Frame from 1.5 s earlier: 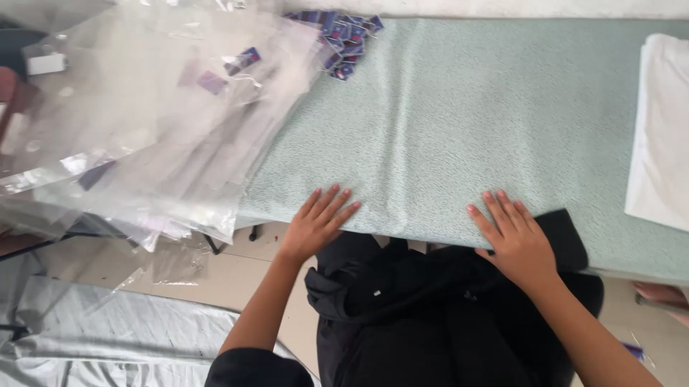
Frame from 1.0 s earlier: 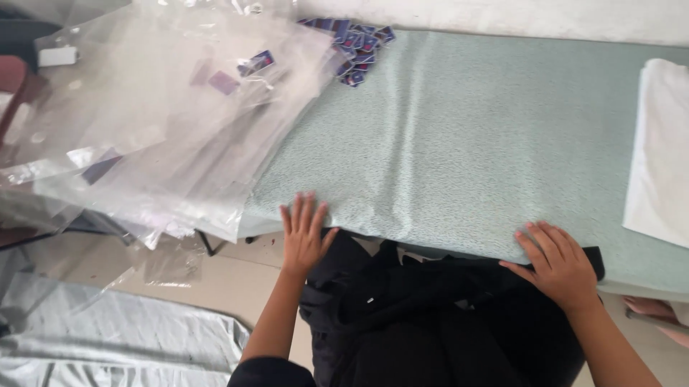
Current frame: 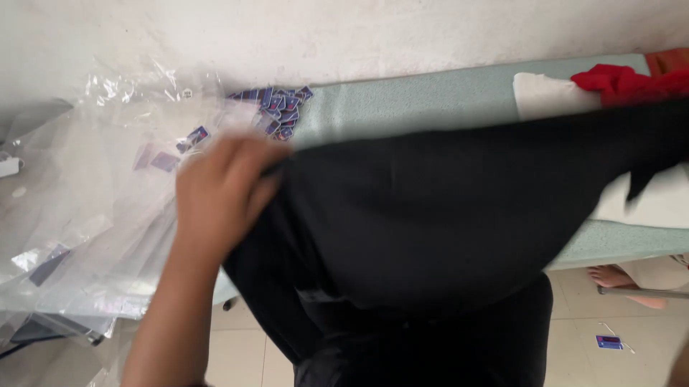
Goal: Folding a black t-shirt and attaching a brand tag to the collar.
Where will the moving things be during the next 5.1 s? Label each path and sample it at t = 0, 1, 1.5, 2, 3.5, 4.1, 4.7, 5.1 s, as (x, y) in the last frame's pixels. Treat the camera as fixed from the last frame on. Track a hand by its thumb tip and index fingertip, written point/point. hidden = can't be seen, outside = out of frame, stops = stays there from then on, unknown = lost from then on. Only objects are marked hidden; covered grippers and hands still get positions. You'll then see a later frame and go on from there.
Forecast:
black t-shirt: (431, 220) (397, 164) (390, 165) (391, 170) (391, 164) (392, 164) (392, 164) (396, 169)
left hand: (275, 169)/(284, 148) (397, 183)/(380, 159) (413, 199)/(405, 161) (341, 197)/(335, 181) (345, 200)/(346, 195) (333, 198)/(333, 196) (328, 192)/(335, 203) (357, 207)/(346, 180)
right hand: (655, 61)/(653, 37) (453, 184)/(462, 162) (454, 190)/(464, 170) (454, 194)/(462, 172) (453, 192)/(460, 172) (453, 191)/(461, 171) (453, 192)/(460, 171) (460, 190)/(462, 184)

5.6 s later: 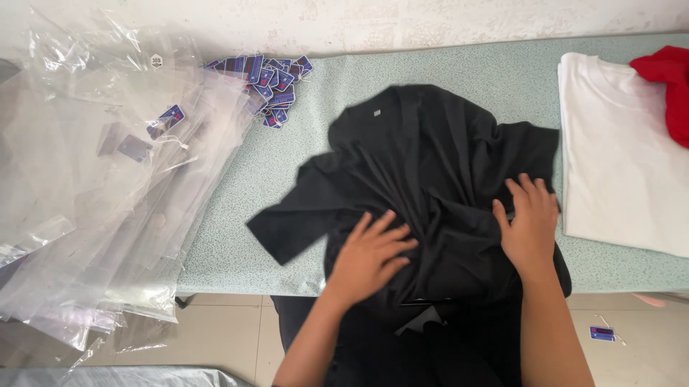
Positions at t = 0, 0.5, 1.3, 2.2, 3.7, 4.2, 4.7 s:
black t-shirt: (425, 204) (407, 217) (357, 303) (401, 322) (440, 369) (308, 46) (407, 132)
left hand: (407, 259)/(415, 244) (427, 290)/(401, 247) (380, 372)/(377, 373) (304, 306)/(296, 309) outside (30, 92)/outside (205, 203)/(192, 202)
right hand: (498, 202)/(509, 182) (483, 264)/(469, 264) (390, 369)/(381, 332) (463, 305)/(471, 277) unknown

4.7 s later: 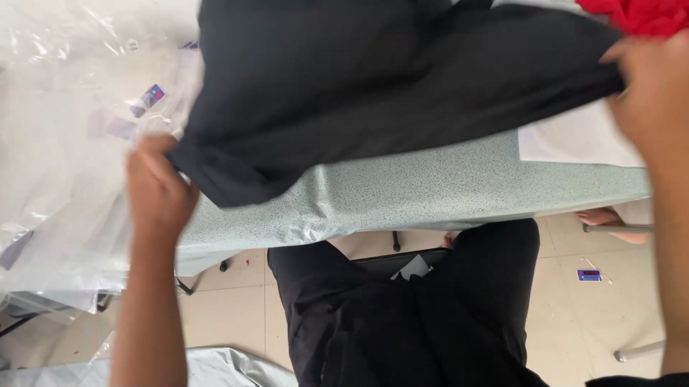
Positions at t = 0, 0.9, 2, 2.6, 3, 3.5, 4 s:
black t-shirt: (366, 81) (400, 155) (399, 142) (398, 138) (395, 141) (397, 142) (405, 146)
left hand: (186, 153)/(174, 152) (241, 288)/(232, 264) (271, 111)/(252, 92) (266, 111)/(256, 103) (222, 264)/(225, 260) (239, 244)/(229, 247) (260, 250)/(259, 241)
right hand: (622, 92)/(609, 58) (602, 232)/(631, 224) (539, 67)/(554, 53) (547, 64)/(550, 76) (536, 101)/(530, 101) (519, 200)/(526, 170) (611, 202)/(613, 203)

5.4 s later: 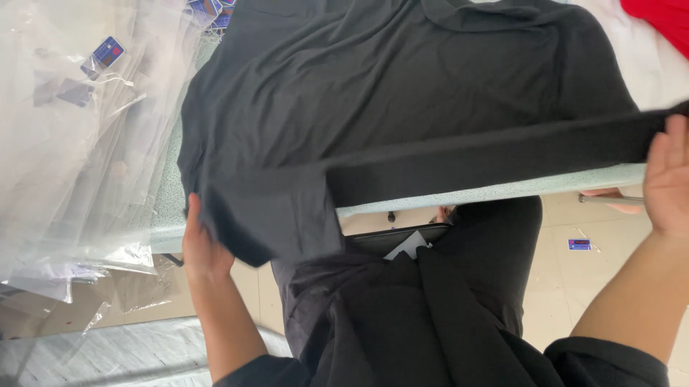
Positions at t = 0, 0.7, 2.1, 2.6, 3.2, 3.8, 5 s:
black t-shirt: (404, 108) (406, 107) (405, 106) (408, 105) (395, 110) (393, 123) (396, 123)
left hand: (193, 195)/(221, 175) (215, 196)/(204, 180) (198, 168)/(179, 151) (308, 182)/(271, 147) (279, 193)/(237, 152) stops
right hand: outside (621, 141)/(624, 114) (332, 153)/(327, 133) (316, 198)/(305, 172) (576, 116)/(610, 88) (592, 116)/(618, 92) (593, 117)/(619, 93)

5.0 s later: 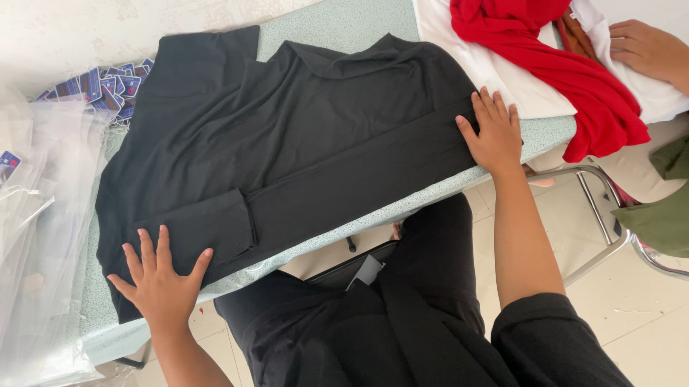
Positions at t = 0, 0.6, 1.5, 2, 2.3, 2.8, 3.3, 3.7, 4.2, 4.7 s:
black t-shirt: (307, 159) (298, 166) (300, 149) (301, 149) (309, 152) (323, 150) (317, 145) (311, 142) (306, 144) (313, 154)
left hand: (210, 253)/(161, 228) (191, 294)/(140, 257) (161, 161)/(123, 153) (317, 204)/(302, 159) (219, 93)/(223, 88) (179, 91)/(163, 81) (192, 96)/(165, 82) (137, 91)/(124, 80) (138, 85)/(128, 87) (269, 94)/(255, 71)
right hand: (460, 117)/(474, 94) (450, 130)/(470, 97) (378, 70)/(394, 51) (327, 145)/(315, 109) (370, 42)/(349, 11) (398, 25)/(390, 17) (416, 11)/(406, 2) (419, 9)/outside (398, 15)/outside (319, 86)/(304, 70)

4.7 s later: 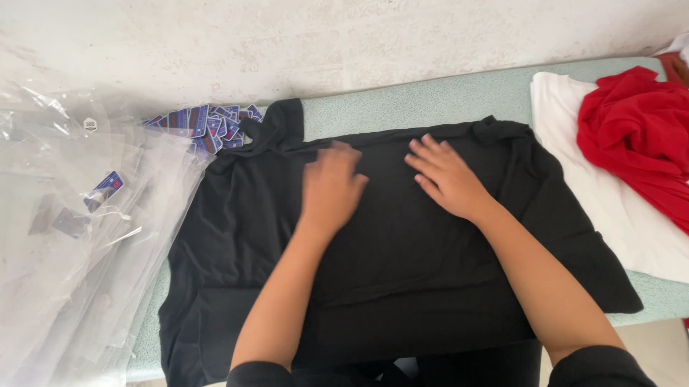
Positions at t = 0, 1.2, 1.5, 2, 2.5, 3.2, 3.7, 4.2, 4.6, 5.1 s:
black t-shirt: (393, 247) (398, 240) (405, 242) (408, 237) (397, 229) (396, 227) (387, 231) (397, 227) (398, 229) (397, 235)
left hand: (363, 175)/(356, 150) (383, 187)/(381, 180) (377, 167)/(377, 170) (353, 161)/(338, 136) (353, 161)/(339, 136) (326, 167)/(317, 143) (235, 192)/(204, 174) (267, 145)/(245, 131) (220, 133)/(223, 129) (216, 162)/(215, 150)
right hand: (416, 178)/(404, 158) (480, 134)/(490, 119) (482, 136)/(491, 118) (482, 136)/(491, 118) (484, 137)/(493, 118) (478, 133)/(488, 115) (479, 137)/(488, 118) (504, 123)/(527, 88) (501, 121)/(514, 100) (523, 108)/(525, 111)

